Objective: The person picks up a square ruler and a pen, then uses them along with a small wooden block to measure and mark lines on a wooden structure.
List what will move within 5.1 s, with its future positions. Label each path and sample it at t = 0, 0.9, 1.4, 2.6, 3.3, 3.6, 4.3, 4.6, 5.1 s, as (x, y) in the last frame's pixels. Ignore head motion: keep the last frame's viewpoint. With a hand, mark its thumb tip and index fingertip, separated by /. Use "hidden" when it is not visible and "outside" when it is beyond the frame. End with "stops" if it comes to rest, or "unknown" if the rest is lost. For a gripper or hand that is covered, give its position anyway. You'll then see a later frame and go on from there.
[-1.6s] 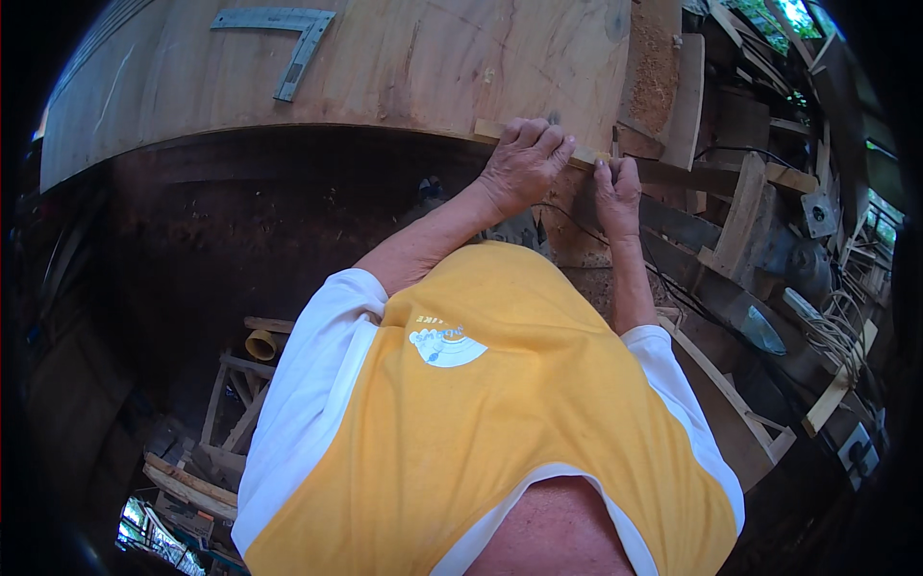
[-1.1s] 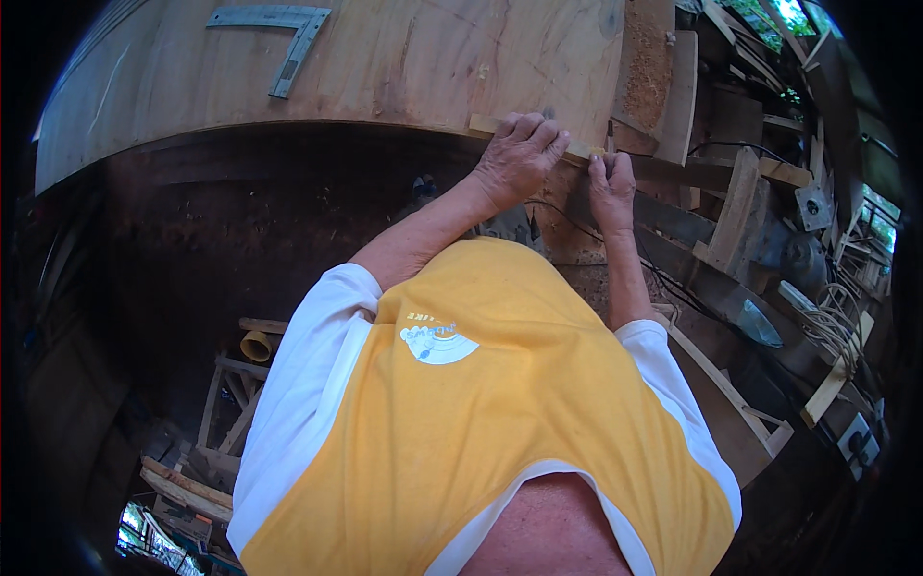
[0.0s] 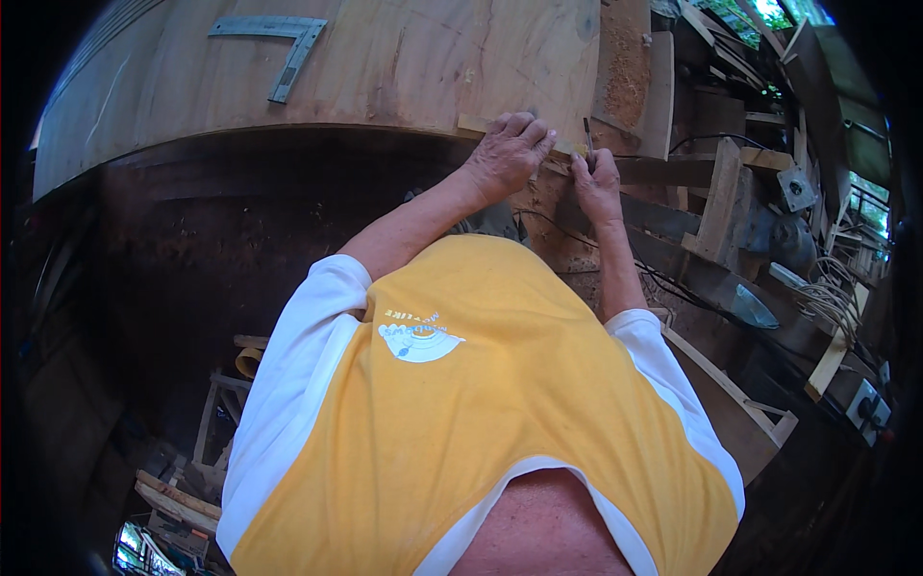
left hand: (535, 156)/(552, 134) (533, 156)/(552, 134) (532, 158)/(551, 136) (535, 148)/(549, 137) (494, 200)/(498, 189) (428, 204)/(426, 201) (431, 129)/(431, 127) (445, 127)/(445, 120) (449, 131)/(451, 130)

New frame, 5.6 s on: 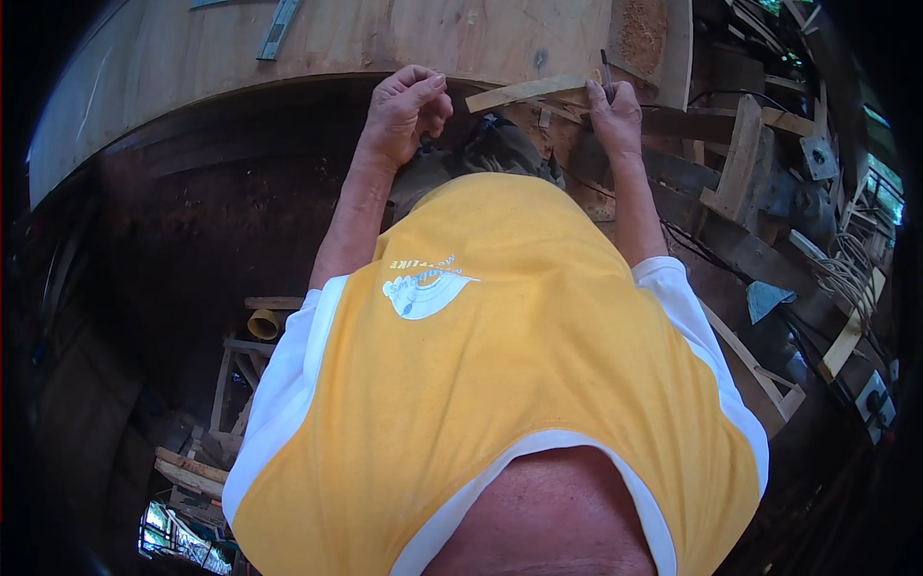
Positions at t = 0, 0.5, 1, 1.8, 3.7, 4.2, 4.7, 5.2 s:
ballpoint pen: (607, 73) (631, 63) (545, 175) (406, 148) hidden (419, 83) (448, 83) (461, 69)
small narrow wooden block: (528, 89) (520, 40) outside outside outside stops
left hand: (440, 79)/(441, 85) (468, 54)/(483, 40) (444, 29)/outside (439, 32)/(477, 6) stops
right hand: (590, 82)/(607, 96) (622, 74)/(616, 86) (536, 163)/(516, 172) (379, 157)/(393, 149) (440, 65)/(448, 49) (441, 57)/(437, 31) (433, 90)/(442, 85) (446, 63)/(434, 64)

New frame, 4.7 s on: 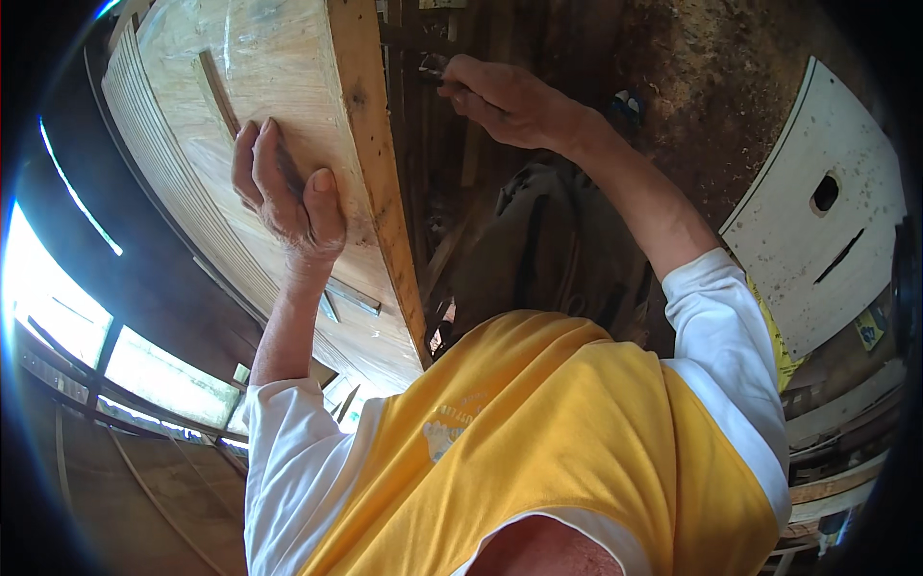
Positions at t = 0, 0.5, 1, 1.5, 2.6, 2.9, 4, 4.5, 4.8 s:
metal L-shaped square ruler: (343, 294) (343, 294) (343, 294) (343, 294) (343, 294) (325, 275) (337, 278) (356, 268) (368, 235)
ballpoint pen: (434, 76) (397, 72) hidden hidden (587, 215) (574, 212) (464, 190) (484, 40) (406, 61)
left hand: (314, 170)/(265, 124) (316, 168)/(267, 125) (319, 168)/(268, 123) (323, 174)/(269, 128) (322, 289)/(297, 278) (326, 287)/(309, 280) (368, 293)/(378, 215) (344, 261)/(352, 248) (369, 241)/(374, 238)
right hand: (447, 100)/(442, 82) (382, 108)/(398, 109) (389, 118)/(402, 119) (386, 125)/(417, 123) (581, 235)/(575, 234) (582, 208)/(576, 208) (488, 230)/(492, 193) (473, 75)/(479, 83) (391, 104)/(403, 100)

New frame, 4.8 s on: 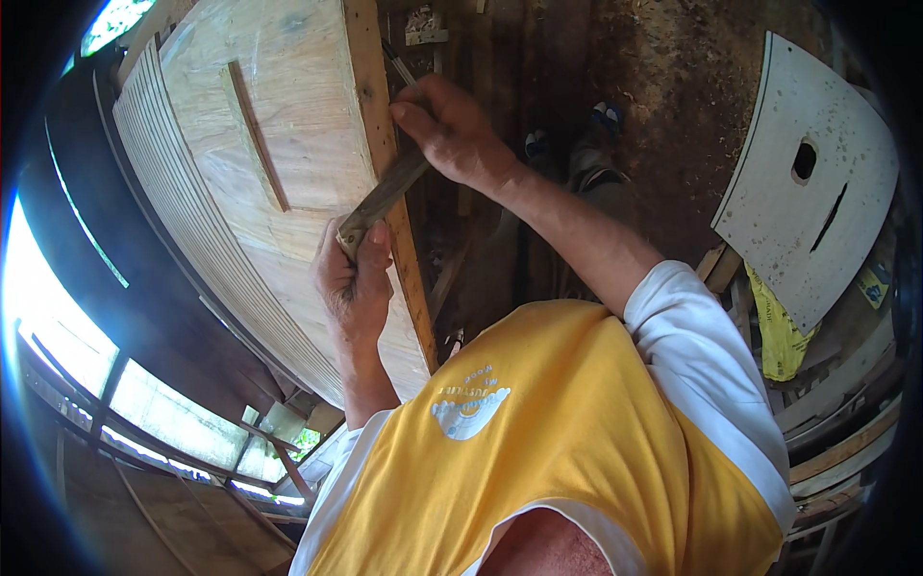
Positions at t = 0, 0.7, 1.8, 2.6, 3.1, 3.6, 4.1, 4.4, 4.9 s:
metal L-shaped square ruler: (378, 199) (380, 209) (424, 105) (429, 100) (419, 105) (416, 109) (405, 109) (405, 114) (425, 112)
ballpoint pen: (404, 72) (390, 130) (531, 140) (529, 125) (523, 114) (498, 107) (505, 105) (482, 98) (525, 258)
left hand: (376, 226)/(380, 227) (379, 218)/(380, 226) (375, 152)/(360, 177) (369, 143)/(357, 160) (375, 143)/(361, 160) (378, 143)/(362, 175) (380, 146)/(364, 175) (377, 142)/(360, 158) (378, 152)/(364, 182)
right hand: (393, 108)/(402, 107) (408, 154)/(426, 146) (545, 154)/(545, 145) (547, 150)/(544, 138) (529, 164)/(523, 118) (510, 166)/(484, 98) (508, 106)/(496, 106) (478, 93)/(468, 95) (508, 218)/(512, 238)

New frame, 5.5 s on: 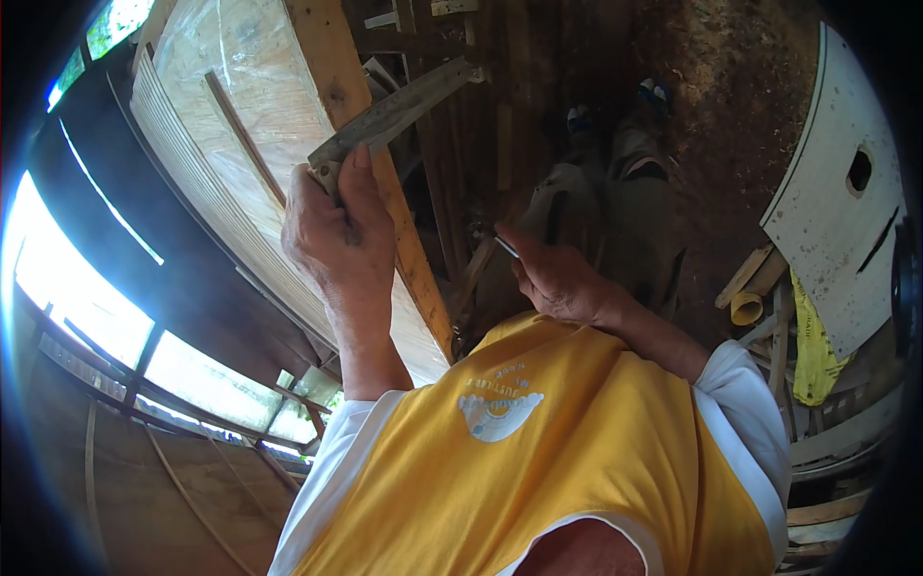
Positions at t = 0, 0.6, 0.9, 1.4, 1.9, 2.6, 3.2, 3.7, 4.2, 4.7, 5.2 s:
metal L-shaped square ruler: (374, 122) (374, 121) (371, 122) (371, 122) (365, 124) (373, 114) (442, 251) (446, 248) (440, 250) (442, 290) (434, 290)
ballpoint pen: (506, 246) (498, 213) (500, 174) (441, 104) (403, 89) (373, 79) hidden hidden hidden hidden hidden
left hand: (356, 149)/(348, 180) (358, 148)/(350, 179) (361, 147)/(347, 181) (367, 146)/(350, 189) (375, 143)/(353, 184) (382, 135)/(360, 159) (433, 279)/(410, 290) (423, 269)/(408, 282) (413, 269)/(402, 272) (420, 316)/(420, 315) (413, 318)/(414, 313)
right hand: (517, 275)/(503, 239) (513, 240)/(497, 199) (514, 208)/(506, 167) (476, 116)/(486, 107) (455, 83)/(455, 81) (418, 68)/(414, 52) (665, 220)/(674, 210) (664, 196)/(667, 183) (636, 221)/(644, 194) (604, 268)/(610, 253) (613, 250)/(617, 237)

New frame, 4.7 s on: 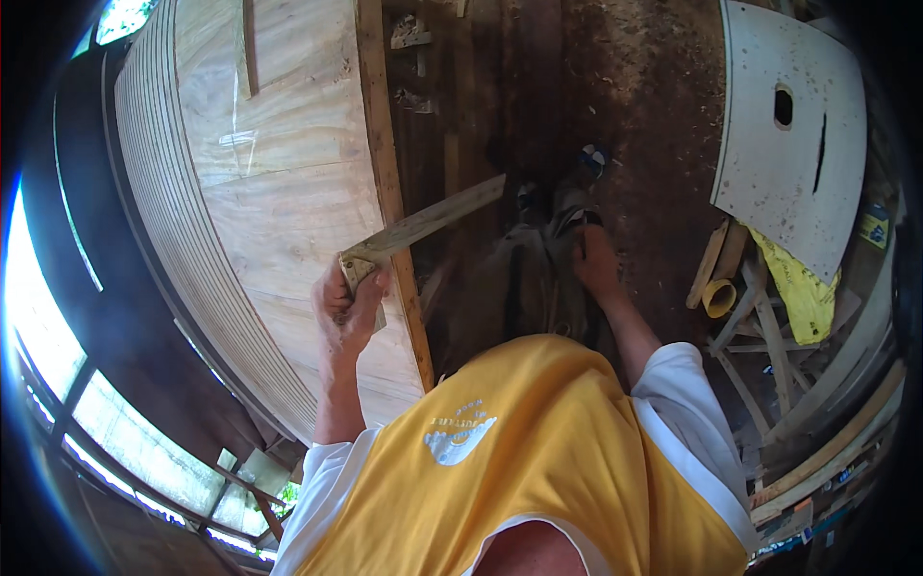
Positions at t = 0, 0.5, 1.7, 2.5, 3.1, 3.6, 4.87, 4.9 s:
metal L-shaped square ruler: (404, 232) (394, 233) (379, 248) (387, 197) (384, 215) (383, 218) (406, 236) (408, 240)
ballpoint pen: hidden hidden hidden (521, 162) (426, 127) (423, 139) (420, 129) (418, 131)
left hand: (375, 271)/(376, 270) (367, 265)/(368, 265) (383, 266)/(375, 272) (377, 228)/(366, 227) (381, 238)/(363, 251) (383, 239)/(368, 247) (395, 260)/(376, 267) (402, 267)/(382, 273)
right hand: (576, 249)/(579, 229) (579, 235)/(581, 220) (412, 202)/(381, 185) (508, 155)/(506, 144) (428, 111)/(422, 125) (433, 116)/(425, 134) (399, 138)/(400, 152) (392, 144)/(394, 158)

